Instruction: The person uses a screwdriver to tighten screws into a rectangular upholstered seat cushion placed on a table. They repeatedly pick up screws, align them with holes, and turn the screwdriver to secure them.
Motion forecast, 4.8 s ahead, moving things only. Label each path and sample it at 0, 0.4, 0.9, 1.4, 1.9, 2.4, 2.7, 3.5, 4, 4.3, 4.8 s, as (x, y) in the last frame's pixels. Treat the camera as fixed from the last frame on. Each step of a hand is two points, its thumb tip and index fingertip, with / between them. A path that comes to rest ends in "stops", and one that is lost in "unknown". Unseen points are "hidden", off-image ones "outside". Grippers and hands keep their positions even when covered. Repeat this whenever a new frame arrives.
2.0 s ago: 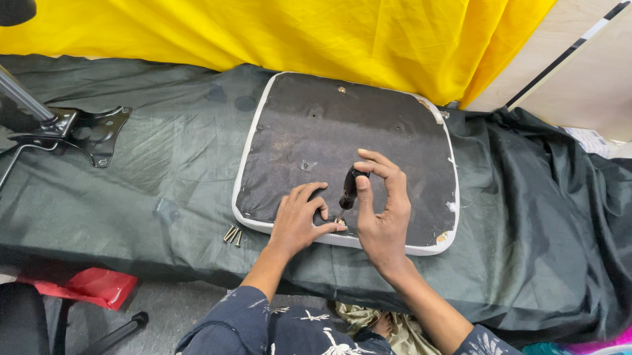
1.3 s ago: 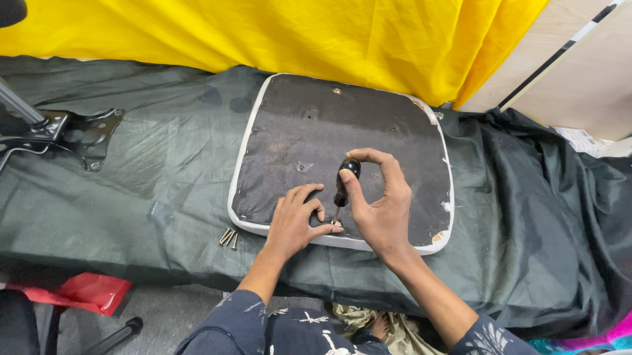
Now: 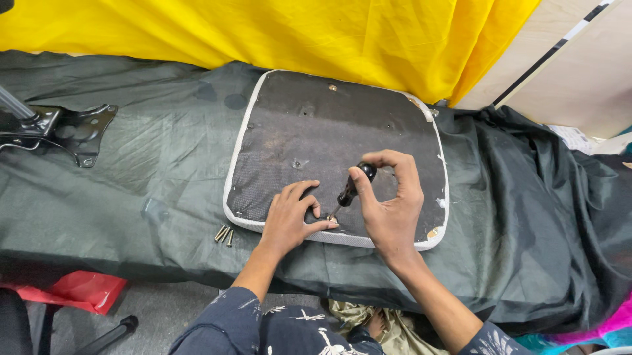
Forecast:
right hand: (354, 170)/(368, 160) (347, 171)/(361, 162) (344, 170)/(357, 158) (357, 176)/(356, 159) (350, 178)/(352, 163) (335, 177)/(346, 159) (345, 171)/(345, 152) (345, 174)/(357, 164) (343, 168)/(357, 159) (333, 180)/(347, 162) (342, 173)/(352, 164)

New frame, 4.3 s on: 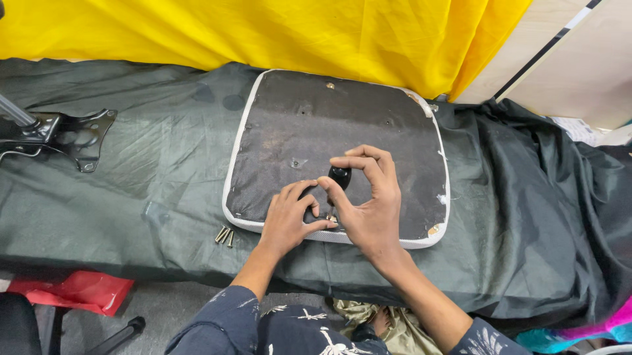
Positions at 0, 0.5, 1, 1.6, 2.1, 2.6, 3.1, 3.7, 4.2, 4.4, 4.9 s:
black-handled screwdriver: (338, 183) (340, 190) (336, 191) (342, 185) (342, 183) (341, 186) (336, 187) (338, 189) (346, 189) (348, 192) (353, 194)
right hand: (326, 179)/(339, 161) (334, 172)/(344, 163) (329, 181)/(341, 167) (351, 169)/(351, 158) (345, 169)/(349, 153) (339, 176)/(355, 158) (327, 176)/(343, 163) (337, 172)/(350, 156) (360, 175)/(363, 158) (356, 179)/(366, 166) (358, 175)/(369, 165)

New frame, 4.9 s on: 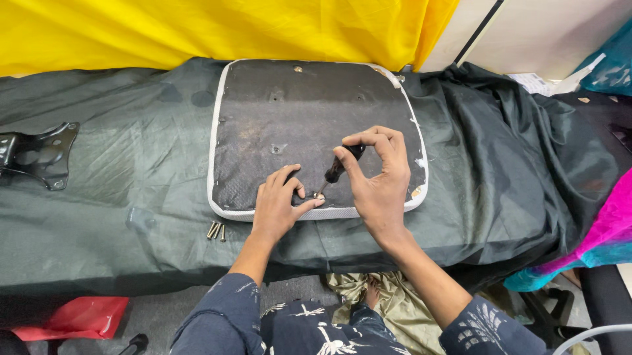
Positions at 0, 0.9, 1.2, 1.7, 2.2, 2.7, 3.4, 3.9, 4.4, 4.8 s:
black-handled screwdriver: (337, 169) (328, 161) (327, 166) (321, 163) stops
right hand: (339, 149)/(349, 139) (336, 147)/(340, 127) (331, 151)/(336, 133) (325, 154)/(330, 132) (319, 151)/(325, 132) (326, 149)/(332, 129) (320, 147)/(330, 131) (322, 142)/(335, 130) (336, 144)/(336, 129) (326, 149)/(331, 130)

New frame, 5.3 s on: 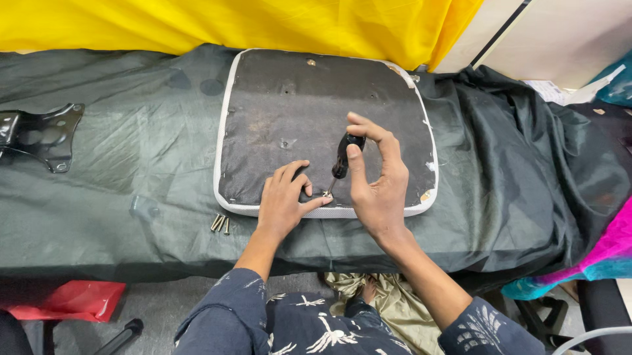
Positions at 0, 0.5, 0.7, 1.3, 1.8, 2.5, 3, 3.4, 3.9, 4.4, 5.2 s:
black-handled screwdriver: (342, 163) (343, 166) (345, 162) (347, 166) (349, 162) (338, 155) (357, 145) (320, 173) (314, 159) stops
brass screw: (326, 193) (327, 194) (330, 192) (328, 193) (328, 192) (326, 191) (291, 170) (205, 198) (208, 222) stops
left hand: (327, 202)/(303, 197) (326, 201)/(303, 197) (327, 200)/(303, 197) (329, 200)/(322, 189) (326, 201)/(325, 190) (326, 199)/(323, 192) (293, 174)/(293, 169) (214, 198)/(205, 188) (217, 226)/(206, 210) (205, 239)/(201, 212) (244, 185)/(235, 169)
right hand: (347, 151)/(355, 133) (343, 152)/(353, 139) (350, 148)/(357, 129) (350, 149)/(359, 131) (346, 144)/(371, 118) (341, 146)/(356, 118) (392, 136)/(402, 136) (326, 198)/(338, 182) (319, 182)/(334, 168) (315, 179)/(332, 169) (321, 184)/(334, 172)

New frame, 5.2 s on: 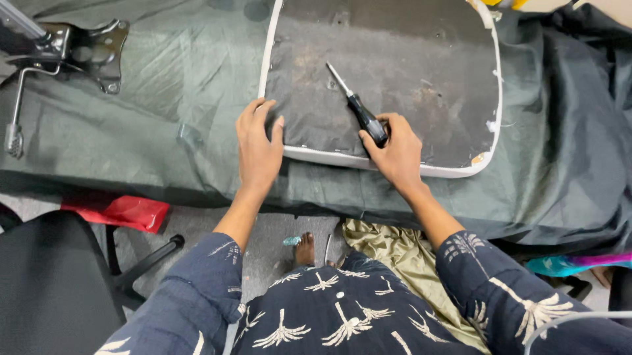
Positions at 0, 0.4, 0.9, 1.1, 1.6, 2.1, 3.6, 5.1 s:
black-handled screwdriver: (358, 106) (363, 97) (385, 96) (404, 94) (412, 104) (469, 116) (557, 120) (549, 128)
left hand: (280, 123)/(271, 105) (339, 139)/(314, 99) (347, 139)/(307, 98) (352, 148)/(306, 101) (352, 163)/(303, 114) (417, 151)/(376, 109) (476, 150)/(473, 143) (479, 154)/(472, 148)
right hand: (362, 132)/(379, 120) (379, 116)/(393, 103) (400, 122)/(416, 107) (412, 120)/(430, 107) (425, 138)/(438, 122) (511, 122)/(495, 123) (571, 117)/(565, 96) (541, 111)/(579, 101)

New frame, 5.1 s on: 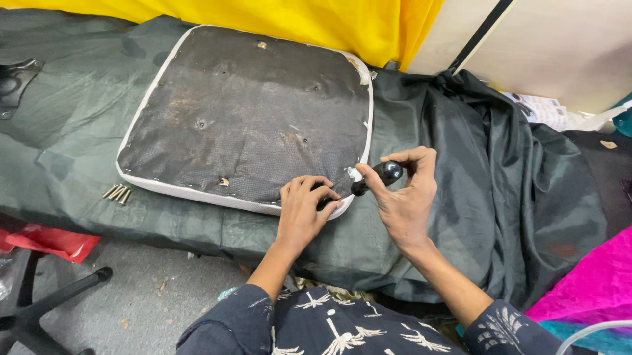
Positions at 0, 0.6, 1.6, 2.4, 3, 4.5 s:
black-handled screwdriver: (368, 183) (348, 178) (347, 180) (350, 177) (342, 177) (337, 174)
right hand: (360, 166)/(392, 159) (338, 170)/(353, 150) (335, 174)/(354, 163) (338, 165)/(362, 155) (331, 158)/(345, 153) (339, 156)/(350, 147)

